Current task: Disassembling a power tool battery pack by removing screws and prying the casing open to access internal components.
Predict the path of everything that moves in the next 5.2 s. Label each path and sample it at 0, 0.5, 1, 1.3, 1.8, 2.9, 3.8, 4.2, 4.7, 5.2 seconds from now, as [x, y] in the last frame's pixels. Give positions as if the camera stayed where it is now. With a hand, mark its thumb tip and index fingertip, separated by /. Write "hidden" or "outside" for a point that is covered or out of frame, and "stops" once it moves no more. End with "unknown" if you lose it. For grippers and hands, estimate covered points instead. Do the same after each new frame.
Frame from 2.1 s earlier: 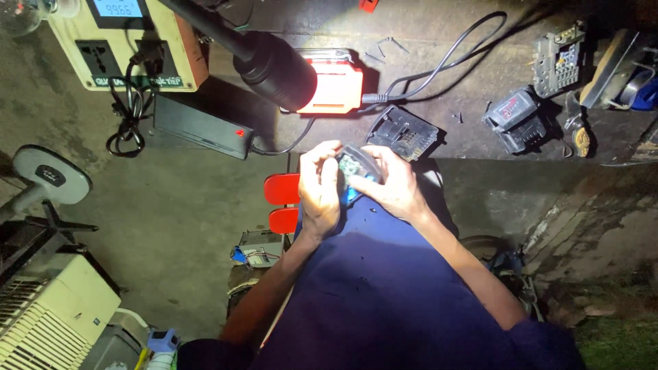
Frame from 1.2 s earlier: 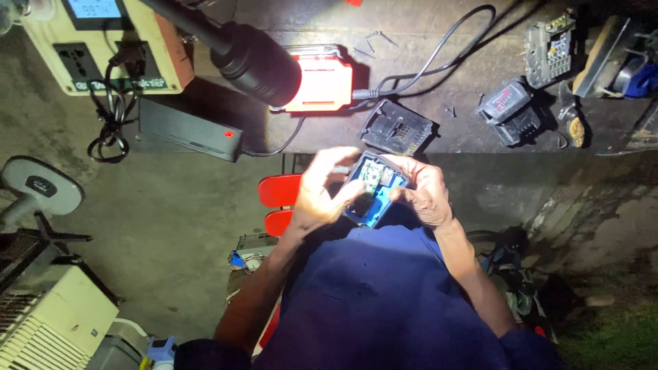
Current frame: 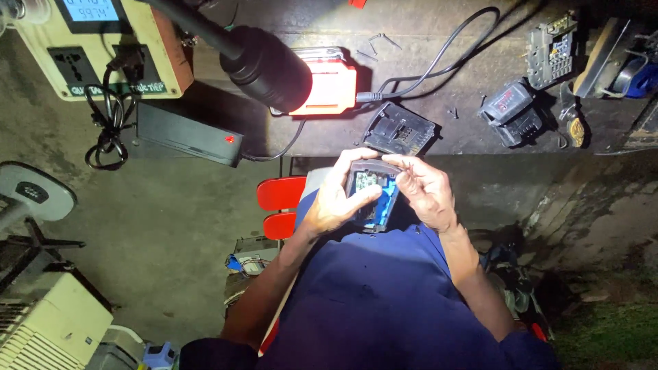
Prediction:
open battery pack with green circuit board and blue cells: [372, 194] [357, 194] [348, 204] [357, 210] [406, 190] [443, 192] [498, 65] stops
thin metal pick rod: hidden hidden hidden [409, 188] [459, 178] [511, 168] hidden hidden [466, 129] [485, 139]
left hand: [381, 188]/[374, 148] [365, 188]/[357, 149] [360, 192]/[351, 153] [366, 193]/[369, 164] [426, 169]/[419, 149] [464, 170]/[462, 158] [499, 58]/[461, 46] [389, 133]/[383, 116] [357, 149]/[358, 141] [363, 154]/[363, 150]
right hand: [399, 176]/[389, 162] [384, 165]/[370, 159] [379, 176]/[372, 168] [383, 186]/[384, 176] [445, 173]/[451, 161] [529, 190]/[510, 187] [461, 149]/[454, 147] [480, 143]/[482, 135] [481, 135]/[480, 126] [422, 167]/[421, 165]

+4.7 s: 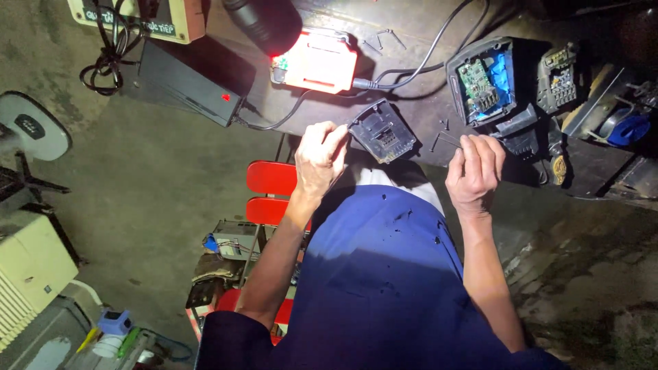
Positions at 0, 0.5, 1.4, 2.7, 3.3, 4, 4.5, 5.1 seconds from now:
black plastic battery cover: [383, 132] [383, 132] [383, 132] [374, 187] [373, 198] stops
thin metal pick rod: [451, 142] [470, 155] stops
left hand: [344, 137]/[346, 129] [347, 139]/[348, 136] [346, 146]/[351, 149] [361, 180]/[371, 141] [359, 178]/[377, 153] [367, 184]/[381, 159] [358, 178]/[377, 156] [357, 171]/[380, 161]
right hand: [462, 146]/[463, 136] [398, 161]/[397, 159] [363, 145]/[360, 143] [364, 144]/[362, 159] [359, 145]/[359, 167] [354, 148]/[356, 159] [360, 153]/[360, 152] [359, 153]/[359, 150]

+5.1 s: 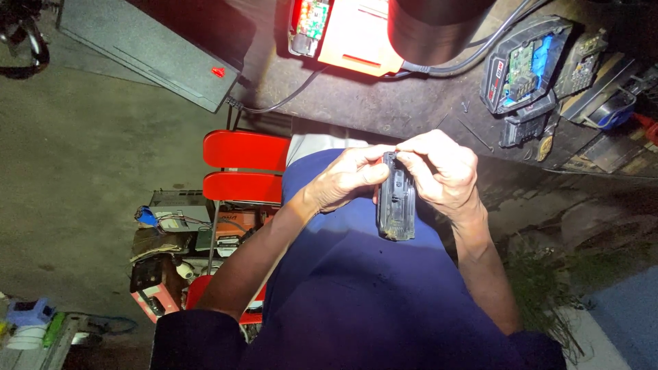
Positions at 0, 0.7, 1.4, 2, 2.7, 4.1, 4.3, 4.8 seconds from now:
left hand: [391, 169]/[409, 154] [390, 170]/[408, 167] [386, 157]/[402, 157] [397, 159]/[403, 150] [396, 161]/[403, 157] [405, 195]/[414, 147] [400, 200]/[418, 145] [402, 196]/[417, 151]
right hand: [398, 150]/[398, 147] [404, 154]/[402, 150] [406, 154]/[403, 158] [407, 156]/[403, 165] [404, 159]/[402, 170] [419, 154]/[419, 152] [420, 152]/[422, 151] [416, 151]/[416, 150]

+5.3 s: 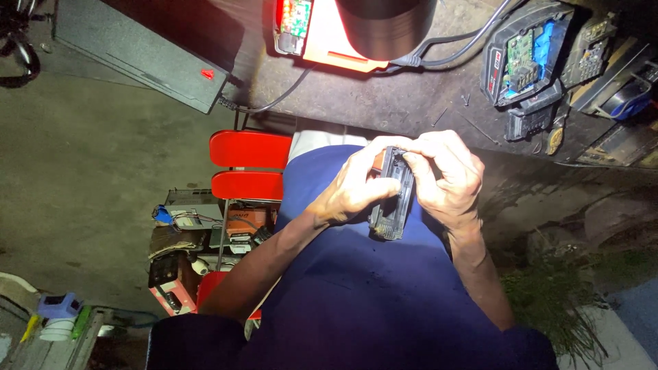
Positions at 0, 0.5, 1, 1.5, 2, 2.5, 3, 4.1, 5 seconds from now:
black plastic battery cover: [392, 194] [391, 195] [388, 197] [389, 199] [392, 199] [393, 197] [394, 200] [402, 189] [416, 194]
left hand: [398, 190]/[408, 143] [397, 187]/[409, 146] [396, 193]/[410, 154] [393, 195]/[410, 158] [394, 194]/[411, 158] [399, 193]/[413, 138] [400, 196]/[422, 139] [399, 164]/[412, 136] [390, 175]/[405, 149]
right hand: [408, 148]/[410, 148] [406, 148]/[406, 148] [401, 153]/[403, 153] [397, 154]/[399, 154] [402, 153]/[401, 153] [411, 155]/[404, 158] [414, 160]/[408, 162] [410, 197]/[416, 149] [420, 167]/[425, 160]

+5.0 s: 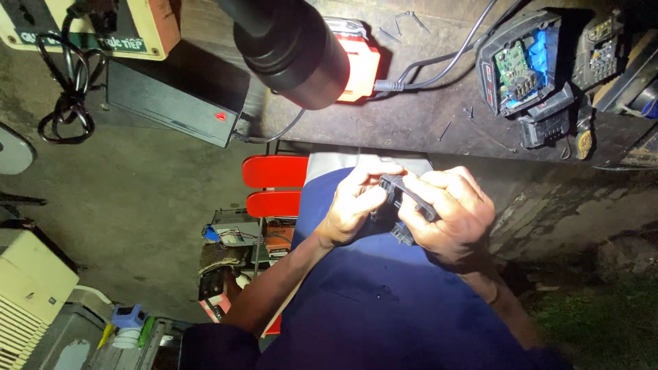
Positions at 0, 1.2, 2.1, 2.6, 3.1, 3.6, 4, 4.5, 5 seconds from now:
black plastic battery cover: [407, 209] [391, 203] [378, 201] [372, 210] [370, 213] [370, 213] [370, 213] [375, 204] [378, 198]
left hand: [384, 191]/[399, 166] [384, 206]/[379, 175] [354, 170]/[375, 156] [354, 170]/[372, 161] [353, 176]/[369, 170] [353, 176]/[368, 170] [351, 176]/[366, 166] [349, 172]/[360, 159] [359, 184]/[364, 161]
right hand: [406, 183]/[409, 177] [389, 184]/[398, 176] [374, 184]/[377, 153] [362, 189]/[364, 159] [364, 195]/[361, 161] [367, 197]/[361, 166] [367, 197]/[360, 167] [379, 188]/[369, 161] [386, 177]/[374, 150]

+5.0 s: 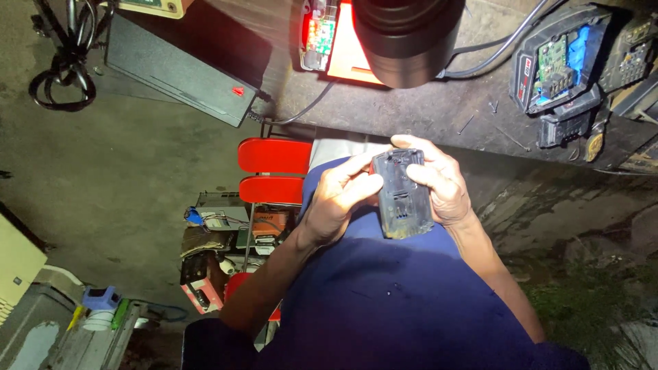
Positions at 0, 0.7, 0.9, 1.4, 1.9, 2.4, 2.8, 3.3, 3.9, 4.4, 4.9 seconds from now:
black plastic battery cover: [402, 193] [393, 185] [389, 183] [384, 191] [381, 200] [383, 202] [384, 204] [378, 204] [383, 166] [402, 141] [423, 134]
left hand: [388, 178]/[391, 153] [368, 158]/[382, 139] [369, 158]/[383, 135] [362, 161]/[384, 144] [368, 159]/[389, 157] [380, 164]/[399, 162] [378, 166]/[396, 162] [370, 164]/[387, 158] [362, 129]/[381, 121] [376, 108]/[383, 98] [396, 113]/[399, 100]
right hand: [410, 172]/[396, 142] [404, 166]/[403, 140] [396, 175]/[405, 147] [374, 181]/[393, 157] [381, 177]/[391, 159] [385, 184]/[391, 163] [388, 184]/[392, 164] [386, 182]/[384, 162] [390, 146]/[393, 122] [405, 147]/[409, 123] [430, 131]/[430, 115]

